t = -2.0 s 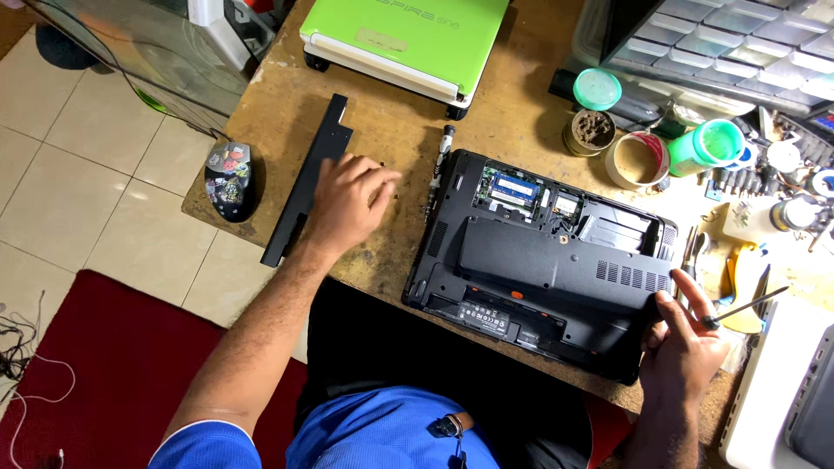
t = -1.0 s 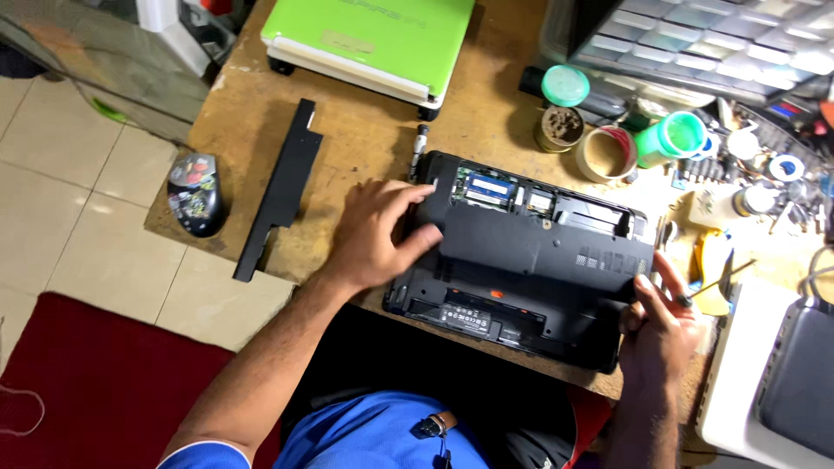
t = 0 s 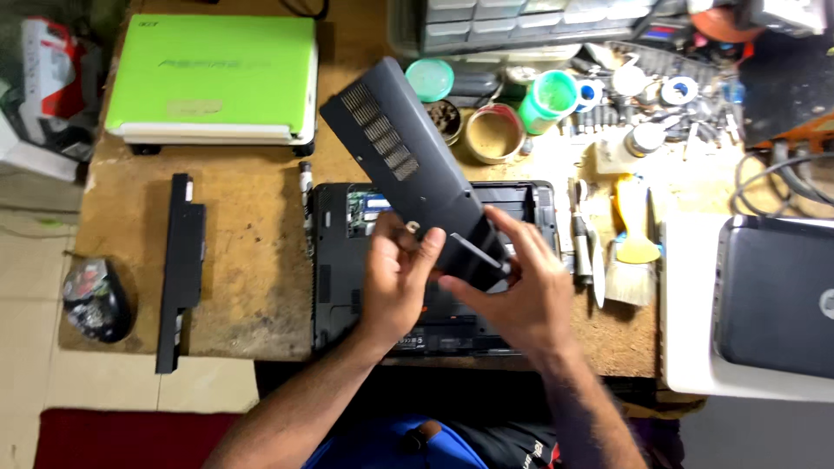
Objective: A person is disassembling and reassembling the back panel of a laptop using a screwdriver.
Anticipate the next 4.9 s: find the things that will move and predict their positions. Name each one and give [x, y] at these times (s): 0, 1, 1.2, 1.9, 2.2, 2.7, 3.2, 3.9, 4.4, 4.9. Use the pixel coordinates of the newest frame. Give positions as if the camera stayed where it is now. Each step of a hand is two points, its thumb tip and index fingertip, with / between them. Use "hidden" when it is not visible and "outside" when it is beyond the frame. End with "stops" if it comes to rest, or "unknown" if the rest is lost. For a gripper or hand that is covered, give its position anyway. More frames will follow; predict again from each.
black vented back panel: [414, 172] [450, 206] [451, 204] [450, 209] [450, 214] [448, 224] stops
red-handled screwdriver: [500, 264] [515, 200] [517, 199] [544, 207] [544, 205] [537, 224] [523, 212] [519, 239] [498, 258] [519, 259]
left hand: [439, 231]/[418, 238] [476, 253]/[460, 175] [468, 242]/[457, 180] [462, 232]/[460, 183] [466, 227]/[457, 184] [462, 231]/[461, 195] [425, 244]/[431, 208] [390, 281]/[394, 256] [360, 277]/[361, 268] [281, 254]/[284, 252]
right hand: [438, 283]/[483, 206] [506, 238]/[482, 178] [508, 239]/[483, 179] [519, 220]/[514, 190] [519, 226]/[514, 185] [514, 241]/[512, 204] [504, 226]/[504, 195] [495, 235]/[504, 218] [478, 249]/[479, 237] [488, 257]/[497, 239]

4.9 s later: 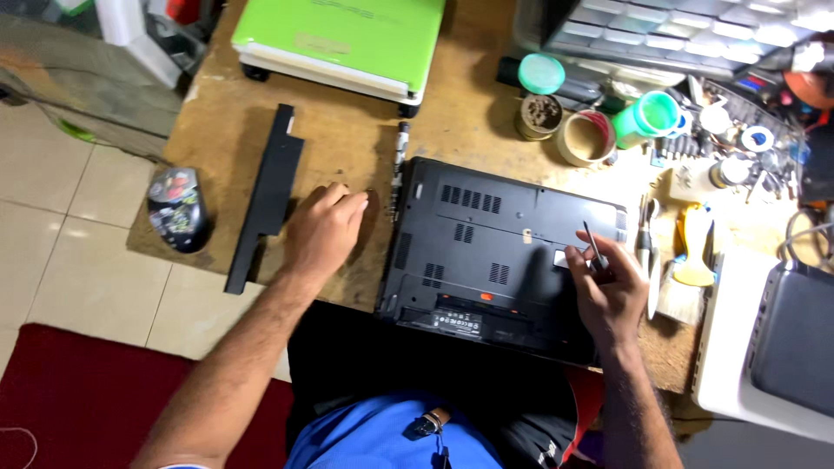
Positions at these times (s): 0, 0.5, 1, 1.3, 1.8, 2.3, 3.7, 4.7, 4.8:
red-handled screwdriver: [598, 258] [601, 216] [633, 194] [629, 184] [619, 168] [618, 167] [576, 175] stops
left hand: [362, 207]/[364, 205] [524, 208]/[520, 209] [556, 192]/[550, 189] [552, 192]/[549, 189] [548, 189]/[542, 190] [550, 192]/[541, 193] [562, 188]/[556, 185] [467, 180]/[477, 157] [383, 170]/[398, 161]
right hand: [566, 250]/[579, 236] [631, 228]/[638, 221] [669, 201]/[669, 198] [659, 185]/[658, 183] [640, 173]/[639, 166] [638, 170]/[624, 167] [570, 186]/[566, 148] [570, 154]/[571, 155] [570, 178]/[557, 117]

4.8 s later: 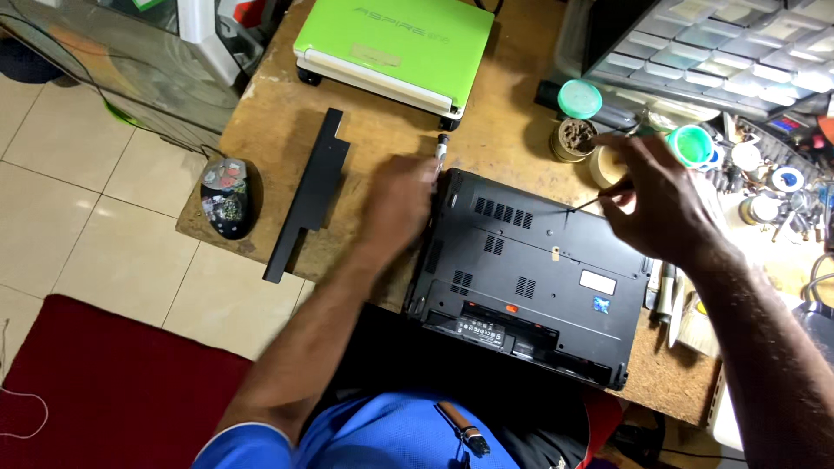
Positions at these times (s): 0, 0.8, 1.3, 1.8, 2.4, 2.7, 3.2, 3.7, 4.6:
red-handled screwdriver: [610, 195] [611, 197] [605, 192] [566, 217] [528, 223] [520, 225] stops
left hand: [423, 176]/[438, 169] [423, 186]/[419, 191] [506, 207]/[507, 209] [505, 222]/[505, 221] [489, 236]/[499, 233] [491, 238]/[502, 233] [520, 224]/[515, 221] [520, 227]/[510, 229] [515, 224]/[505, 226]
right hand: [605, 198]/[598, 140] [600, 191]/[597, 152] [602, 201]/[604, 196] [575, 222]/[570, 212] [538, 223]/[531, 224] [521, 226]/[522, 222] [527, 220]/[531, 198] [527, 218]/[528, 211] [528, 228]/[517, 204]

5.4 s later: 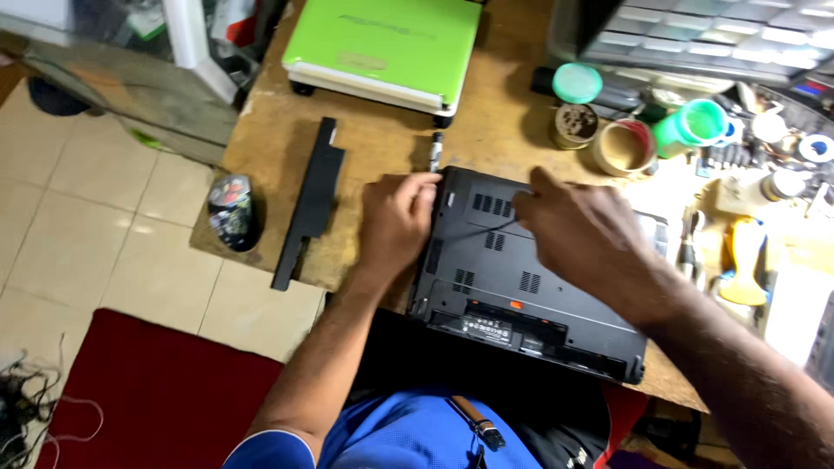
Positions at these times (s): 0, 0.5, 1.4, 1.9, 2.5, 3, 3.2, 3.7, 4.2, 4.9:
red-handled screwdriver: [520, 219] [609, 234] [647, 258] [635, 258] [621, 249] [591, 243] [578, 244] [584, 244] [592, 244] [585, 243]
left hand: [437, 208]/[437, 192] [387, 190]/[389, 191] [569, 245]/[572, 243] [565, 245]/[563, 244] [567, 246]/[563, 242] [539, 242]/[557, 245] [535, 242]/[549, 246] [585, 255]/[563, 229] [577, 237]/[568, 234] [578, 240]/[567, 237]
right hand: [540, 226]/[533, 223] [622, 241]/[618, 220] [657, 264]/[656, 260] [646, 263]/[638, 256] [633, 255]/[623, 246] [608, 244]/[604, 249] [601, 244]/[591, 247] [604, 251]/[589, 236] [587, 240]/[582, 216] [591, 249]/[574, 209]

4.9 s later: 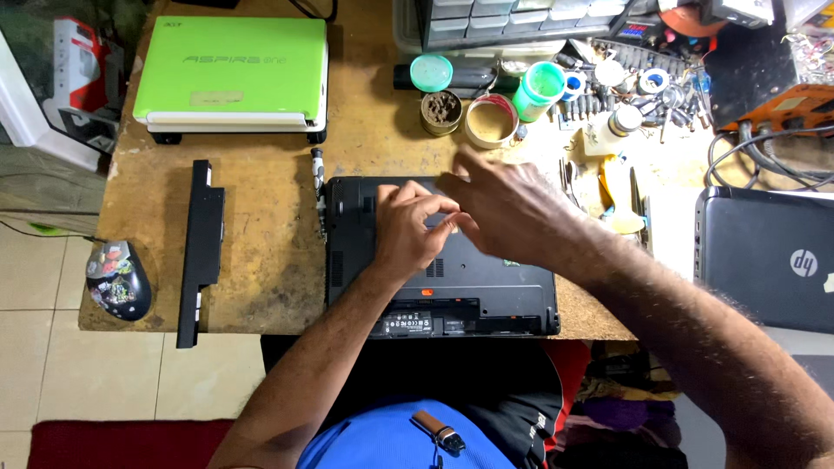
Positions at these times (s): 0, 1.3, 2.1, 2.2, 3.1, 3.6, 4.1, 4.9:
red-handled screwdriver: [459, 215] [471, 207] [576, 213] [590, 216] [561, 212] [559, 213] [562, 203] [566, 209]
left hand: [462, 215]/[453, 214] [288, 224]/[290, 213] [502, 231]/[492, 226] [523, 219]/[520, 213] [523, 229]/[535, 223] [548, 228]/[538, 207] [558, 213]/[549, 211] [565, 223]/[550, 205]
right hand: [466, 219]/[440, 187] [472, 209]/[474, 206] [588, 214]/[592, 210] [600, 217]/[600, 213] [569, 216]/[560, 216] [572, 223]/[547, 199] [571, 208]/[558, 191] [570, 199]/[557, 179]

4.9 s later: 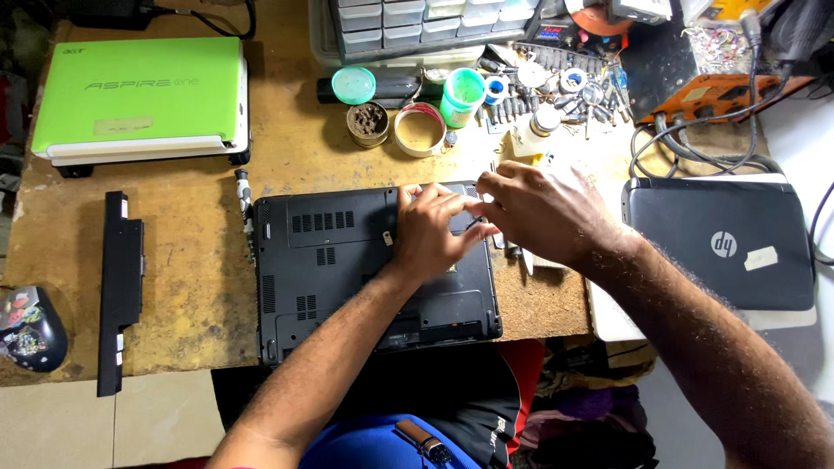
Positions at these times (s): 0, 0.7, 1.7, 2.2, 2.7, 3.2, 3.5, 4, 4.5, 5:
red-handled screwdriver: [483, 212] [483, 212] [182, 245] [176, 256] stops
silver and black precision screwdriver: [246, 208] [246, 208] [246, 208] [243, 195] [224, 212] [219, 222] stops
left hand: [491, 226]/[477, 209] [483, 223]/[475, 218] [198, 260]/[191, 274] [257, 229]/[245, 203] [219, 240]/[211, 222] [292, 276]/[250, 264] [271, 250]/[248, 242] [275, 227]/[270, 248] [278, 234]/[266, 235] [165, 261]/[98, 230]
right hand: [485, 203]/[474, 184] [491, 216]/[474, 204] [455, 250]/[481, 210] [449, 269]/[474, 233] [453, 274]/[487, 234] [458, 258]/[495, 238] [491, 228]/[521, 211] [471, 239]/[510, 207] [461, 237]/[495, 219] [452, 237]/[492, 205]

